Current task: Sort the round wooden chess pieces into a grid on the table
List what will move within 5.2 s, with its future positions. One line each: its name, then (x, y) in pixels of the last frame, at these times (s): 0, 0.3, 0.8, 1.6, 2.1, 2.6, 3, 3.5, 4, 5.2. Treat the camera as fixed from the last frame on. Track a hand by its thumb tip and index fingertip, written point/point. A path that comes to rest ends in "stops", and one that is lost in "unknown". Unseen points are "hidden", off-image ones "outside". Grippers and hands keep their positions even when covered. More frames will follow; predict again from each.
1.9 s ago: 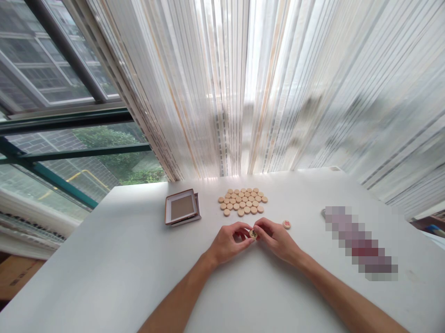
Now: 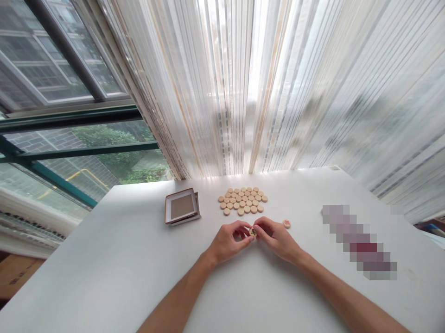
round wooden chess piece with dark character: (252, 232) (252, 231) (252, 228) (252, 232) (259, 223) (277, 218) (277, 220) (277, 223) (277, 224) hidden
right hand: (256, 227)/(254, 231) (255, 229)/(254, 229) (254, 232)/(254, 228) (253, 237)/(249, 230) (262, 228)/(255, 218) (276, 220)/(273, 215) (280, 224)/(272, 218) (279, 226)/(275, 224) (280, 226)/(276, 224) (262, 228)/(256, 210)

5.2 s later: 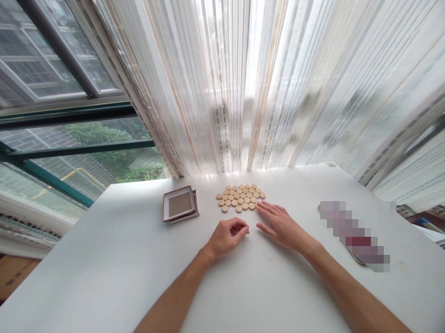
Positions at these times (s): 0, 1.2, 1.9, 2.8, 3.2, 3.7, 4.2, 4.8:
round wooden chess piece with red character: hidden (246, 232) (247, 224) stops
left hand: (249, 229)/(250, 230) (246, 225)/(247, 226) (249, 227)/(247, 223) (249, 226)/(247, 222) stops
right hand: (259, 224)/(254, 207) (252, 235)/(247, 235) (252, 229)/(247, 224) (252, 228)/(247, 223) (253, 228)/(248, 225) (253, 227)/(248, 224) (253, 226)/(248, 223) (254, 223)/(250, 219)

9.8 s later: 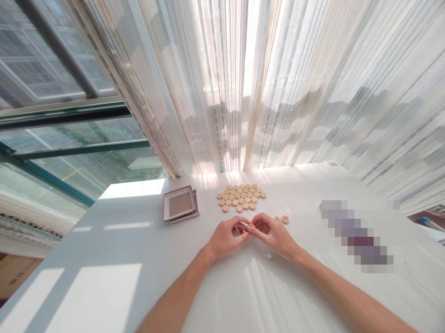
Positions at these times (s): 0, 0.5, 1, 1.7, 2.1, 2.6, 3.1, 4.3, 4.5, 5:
round wooden chess piece with red character: (249, 227) (250, 228) (251, 227) (264, 212) (271, 212) (266, 220) (268, 221) stops
right hand: (251, 227)/(251, 227) (253, 224)/(253, 227) (255, 222)/(253, 226) (266, 211)/(263, 209) (272, 210)/(268, 211) (265, 218)/(266, 220) (269, 223)/(267, 219) (269, 223)/(265, 216) (262, 226)/(256, 209) (255, 229)/(249, 211)

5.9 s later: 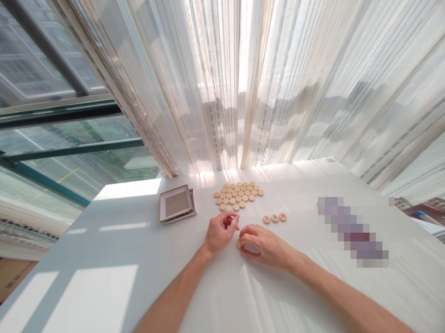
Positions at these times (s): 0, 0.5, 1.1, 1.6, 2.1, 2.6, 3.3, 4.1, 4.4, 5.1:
round wooden chess piece with red character: (239, 244) (241, 243) (245, 228) (244, 226) stops
left hand: (239, 217)/(239, 218) (239, 218)/(239, 218) (239, 221)/(241, 219) (244, 228)/(241, 225) (243, 229)/(243, 225) (243, 229)/(243, 224) (243, 228)/(243, 224) (243, 231)/(245, 220) stops
right hand: (246, 249)/(243, 250) (246, 246)/(242, 245) (249, 234)/(245, 229) (247, 228)/(244, 225) (247, 227)/(244, 223) stops

